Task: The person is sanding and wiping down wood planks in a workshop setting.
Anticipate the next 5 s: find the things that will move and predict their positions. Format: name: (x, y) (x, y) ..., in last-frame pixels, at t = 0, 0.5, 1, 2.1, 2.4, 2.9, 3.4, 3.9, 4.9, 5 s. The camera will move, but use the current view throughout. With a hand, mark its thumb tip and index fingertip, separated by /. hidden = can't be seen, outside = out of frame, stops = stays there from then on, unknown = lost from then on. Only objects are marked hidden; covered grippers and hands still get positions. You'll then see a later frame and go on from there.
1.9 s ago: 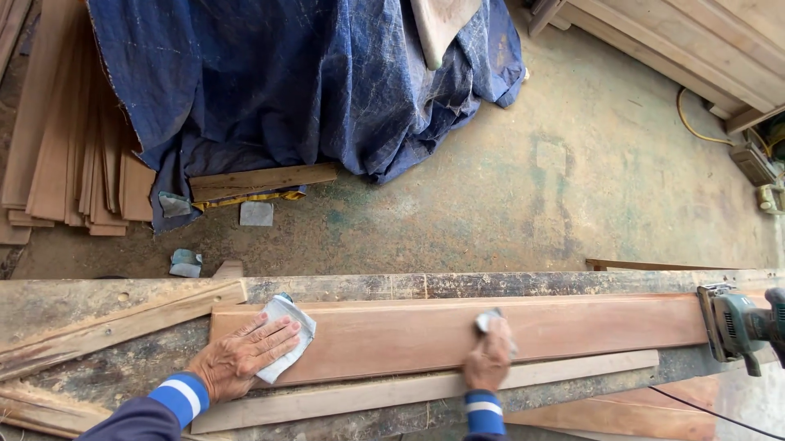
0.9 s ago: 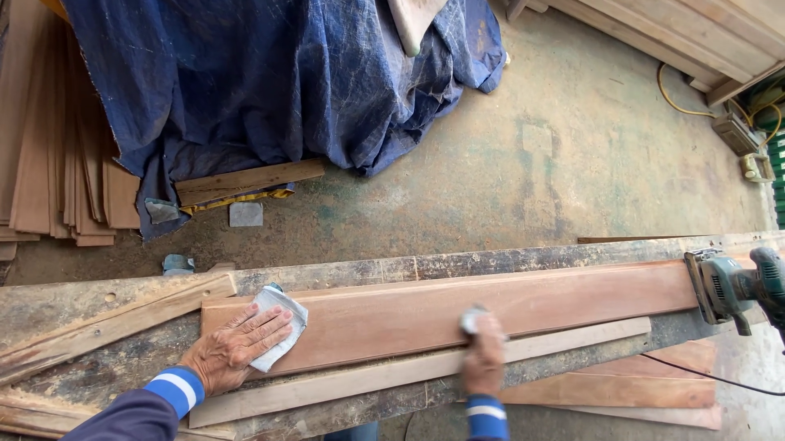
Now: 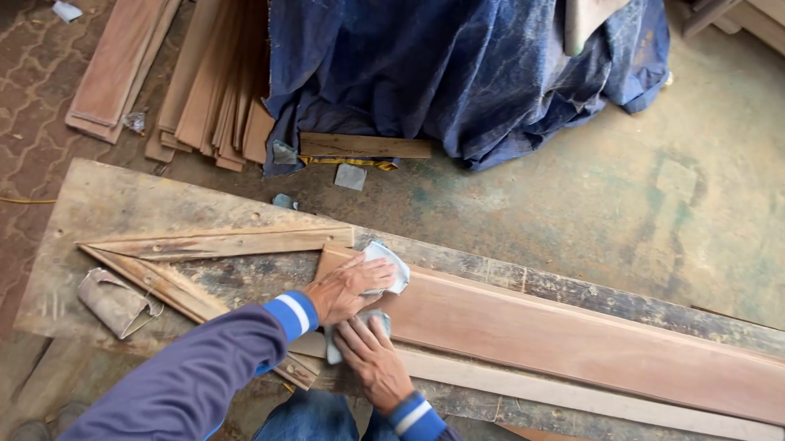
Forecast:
large pale blue sandpaper sheet: (384, 268) (379, 266) (377, 264) (374, 269) (374, 273) (378, 284) (244, 400) (227, 350) (292, 345) (299, 351)
small folded sandpaper piece: (357, 336) (340, 331) (344, 331) (514, 373) (449, 352) (448, 356) (441, 340) (379, 302) (309, 276) (342, 286)
left hand: (369, 299)/(395, 279) (380, 291)/(392, 273) (380, 289)/(390, 272) (383, 300)/(391, 274) (384, 303)/(389, 266) (392, 310)/(390, 272) (258, 405)/(234, 380) (232, 377)/(208, 348) (293, 369)/(273, 341) (306, 372)/(286, 340)
right hand: (363, 369)/(343, 334) (344, 359)/(323, 327) (350, 364)/(328, 329) (518, 390)/(495, 367) (456, 375)/(435, 349) (460, 377)/(434, 356) (451, 355)/(424, 343) (375, 326)/(361, 302) (317, 308)/(297, 277) (347, 315)/(325, 286)

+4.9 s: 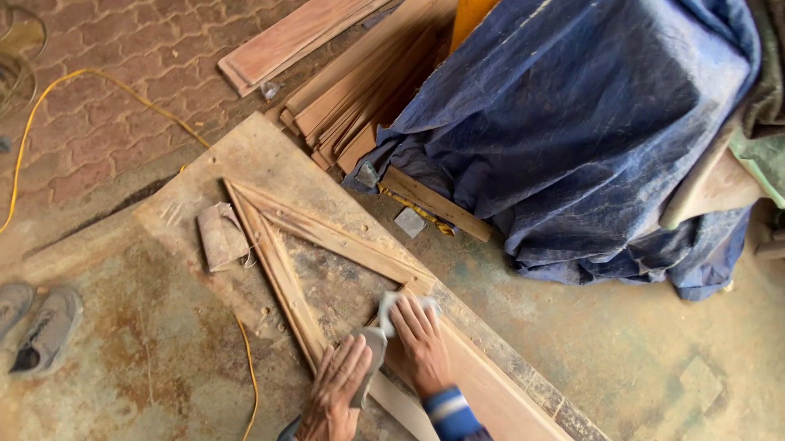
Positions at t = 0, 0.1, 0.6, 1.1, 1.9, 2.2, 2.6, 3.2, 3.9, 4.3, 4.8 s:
large pale blue sandpaper sheet: (367, 363) (366, 370) (352, 352) (338, 333) (380, 354) (400, 369) (398, 365) (403, 369) (427, 379) (424, 389) (440, 368)
small folded sandpaper piece: (407, 312) (426, 337) (412, 319) (424, 326) (442, 339) (455, 350) (464, 357) (510, 407) (527, 432) (450, 338) (414, 304)
left hand: (354, 383)/(356, 350) (360, 392)/(363, 355) (349, 378)/(349, 341) (334, 354)/(334, 319) (367, 373)/(382, 339) (394, 395)/(416, 362) (395, 393)/(415, 362) (396, 396)/(421, 365) (414, 401)/(447, 375) (420, 406)/(439, 377) (421, 412)/(432, 382)
right hand: (396, 343)/(399, 308) (415, 363)/(414, 329) (404, 345)/(404, 313) unknown

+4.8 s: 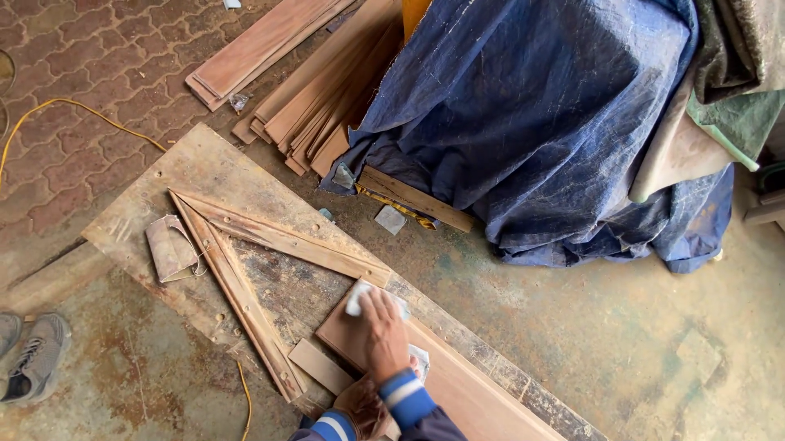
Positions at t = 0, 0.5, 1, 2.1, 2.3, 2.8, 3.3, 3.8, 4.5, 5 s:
large pale blue sandpaper sheet: (415, 364) (413, 357) (395, 366) (396, 344) (396, 343) (392, 337) (391, 331) (391, 328) (391, 331) outside
small folded sandpaper piece: (374, 301) (379, 298) (459, 374) outside (519, 424) outside outside outside outside outside
left hand: (397, 411)/(408, 379) (392, 408)/(401, 388) (383, 395)/(413, 363) (415, 371)/(415, 332) (415, 370)/(415, 332) (409, 366)/(410, 328) (406, 363)/(407, 323) (405, 358)/(407, 321) (408, 355)/(408, 320) outside
right hand: (381, 323)/(370, 294) (380, 323)/(374, 293) (460, 400)/(455, 367) outside outside/(520, 420) outside outside outside outside outside

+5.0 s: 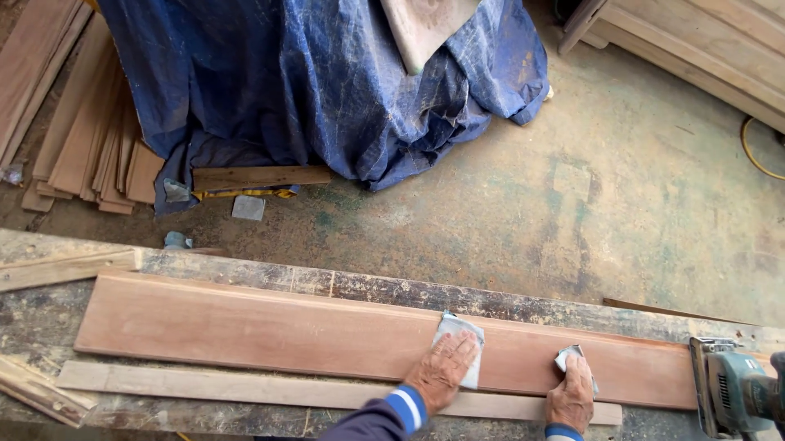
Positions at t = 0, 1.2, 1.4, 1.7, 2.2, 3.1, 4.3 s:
large pale blue sandpaper sheet: (459, 349) (320, 311) (318, 312) (317, 313) (316, 309) (320, 310) (453, 344)
small folded sandpaper piece: (574, 365) (403, 333) (463, 336) (495, 332) (549, 363) (438, 355) (570, 358)
left hand: (443, 365)/(465, 337) (319, 343)/(338, 301) (318, 342)/(336, 303) (319, 342)/(335, 302) (316, 339)/(334, 300) (323, 340)/(339, 299) (438, 359)/(465, 347)
right hand: (571, 373)/(573, 355) (410, 343)/(416, 320) (448, 351)/(454, 328) (482, 332)/(492, 319) (528, 368)/(532, 352) (437, 370)/(431, 347) (566, 372)/(563, 346)

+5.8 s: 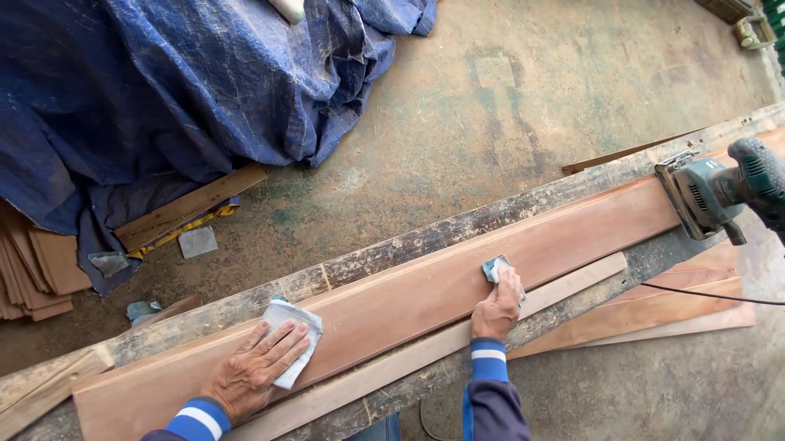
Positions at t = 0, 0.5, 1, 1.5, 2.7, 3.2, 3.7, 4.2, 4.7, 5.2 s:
large pale blue sandpaper sheet: (291, 341) (291, 341) (272, 327) (267, 319) (56, 395) (73, 406) (96, 393) (98, 393) (89, 387) (140, 367)
small folded sandpaper piece: (502, 276) (484, 282) (342, 386) (274, 398) outside (225, 419) (303, 395) (285, 396) (145, 423) (342, 366)
left hand: (286, 371)/(307, 336) (279, 368)/(304, 337) (271, 359)/(283, 321) (293, 328)/(283, 310) (53, 404)/(80, 380) (93, 405)/(98, 383) (120, 398)/(117, 381) (127, 401)/(113, 380) (119, 396)/(115, 382) (177, 381)/(156, 355)
right hand: (495, 287)/(500, 269) (485, 294)/(485, 276) (359, 404)/(328, 389) (328, 401)/(302, 394) outside (241, 440)/(201, 434) (304, 413)/(277, 401) (287, 417)/(260, 401) outside (346, 381)/(321, 365)

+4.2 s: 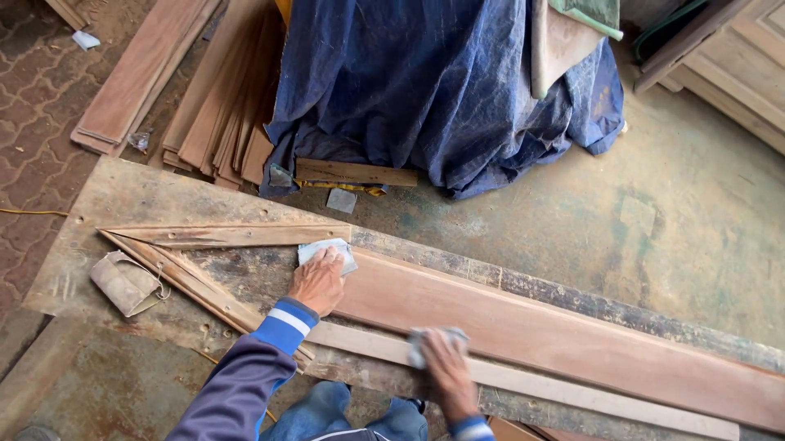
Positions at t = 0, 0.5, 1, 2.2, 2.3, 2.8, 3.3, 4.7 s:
large pale blue sandpaper sheet: (328, 257) (324, 250) (360, 257) (420, 268) (420, 265) (416, 265) (416, 266) (436, 270)
small folded sandpaper piece: (437, 347) (338, 299) (484, 354) (602, 390) (546, 371) (675, 372) (733, 367) (569, 349)
left hand: (343, 275)/(337, 255) (341, 268)/(335, 257) (375, 283)/(372, 256) (436, 290)/(434, 258) (435, 289)/(433, 258) (431, 289)/(430, 257) (432, 290)/(429, 257) (453, 292)/(448, 258)
right hand: (425, 364)/(420, 338) (322, 335)/(307, 306) (478, 368)/(470, 342) (595, 403)/(590, 378) (550, 388)/(544, 366) (663, 376)/(664, 358) (642, 352)/(652, 338) (570, 372)/(562, 344)

